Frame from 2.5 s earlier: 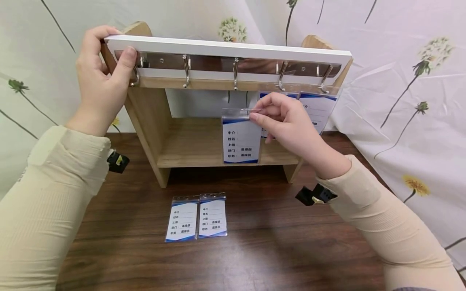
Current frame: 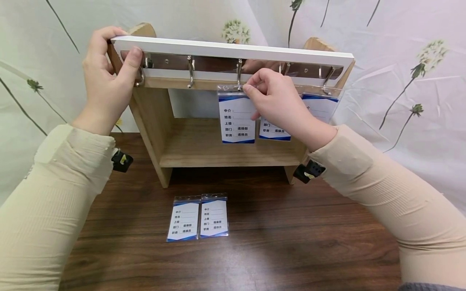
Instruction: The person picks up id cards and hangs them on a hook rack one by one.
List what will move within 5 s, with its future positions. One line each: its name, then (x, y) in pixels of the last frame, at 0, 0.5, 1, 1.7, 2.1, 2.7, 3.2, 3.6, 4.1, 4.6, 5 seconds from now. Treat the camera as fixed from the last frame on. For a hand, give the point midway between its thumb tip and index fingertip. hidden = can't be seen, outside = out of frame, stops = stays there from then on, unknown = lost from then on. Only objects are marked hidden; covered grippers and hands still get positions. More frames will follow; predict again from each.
right hand: (236, 89) (235, 87) (236, 87) (249, 92) (252, 102) (239, 131) (232, 149) (228, 158) (223, 168) (215, 178) (210, 186)

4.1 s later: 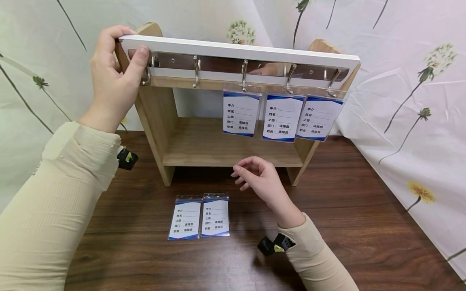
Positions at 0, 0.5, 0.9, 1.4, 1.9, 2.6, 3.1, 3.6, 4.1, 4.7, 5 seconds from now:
blue and white ID card: (216, 215) (216, 215) (216, 215) (216, 215) (216, 215) (217, 214) (216, 214) (217, 214) (218, 212) (221, 208) (222, 206)
right hand: (226, 168) (219, 178) (213, 185) (212, 189) (212, 200) (213, 205) (215, 206) (215, 206) (217, 201) (222, 193) (223, 190)

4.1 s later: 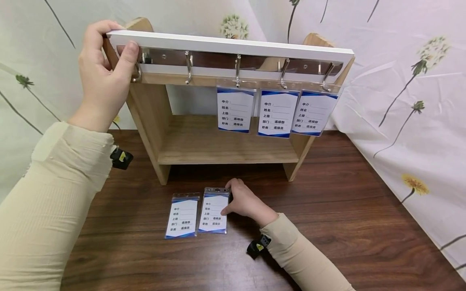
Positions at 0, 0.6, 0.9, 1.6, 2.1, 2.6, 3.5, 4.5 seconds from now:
blue and white ID card: (214, 211) (217, 207) (218, 205) (216, 197) (214, 193) (212, 184) (207, 160) (201, 132)
right hand: (213, 200) (218, 191) (219, 189) (212, 182) (210, 178) (206, 169) (201, 143) (194, 111)

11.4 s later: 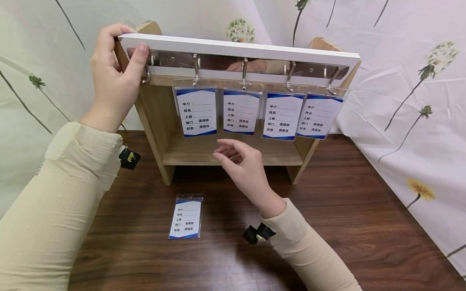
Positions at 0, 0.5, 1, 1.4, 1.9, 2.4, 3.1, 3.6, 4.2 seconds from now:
right hand: (207, 148) (203, 164) (201, 172) (199, 175) (200, 180) (197, 187) (190, 198) (188, 199) (184, 202)

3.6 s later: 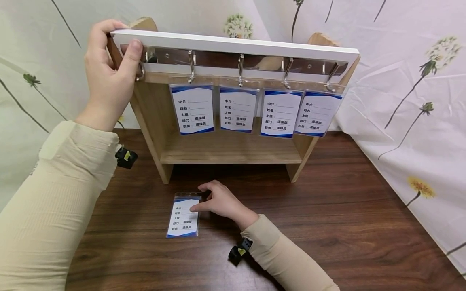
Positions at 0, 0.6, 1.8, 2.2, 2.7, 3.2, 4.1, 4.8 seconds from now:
blue and white ID card: (183, 216) (183, 215) (183, 224) (184, 219) (186, 211) (183, 204) (174, 176) (160, 148)
right hand: (185, 197) (182, 201) (183, 211) (185, 203) (184, 193) (179, 187) (171, 157) (158, 128)

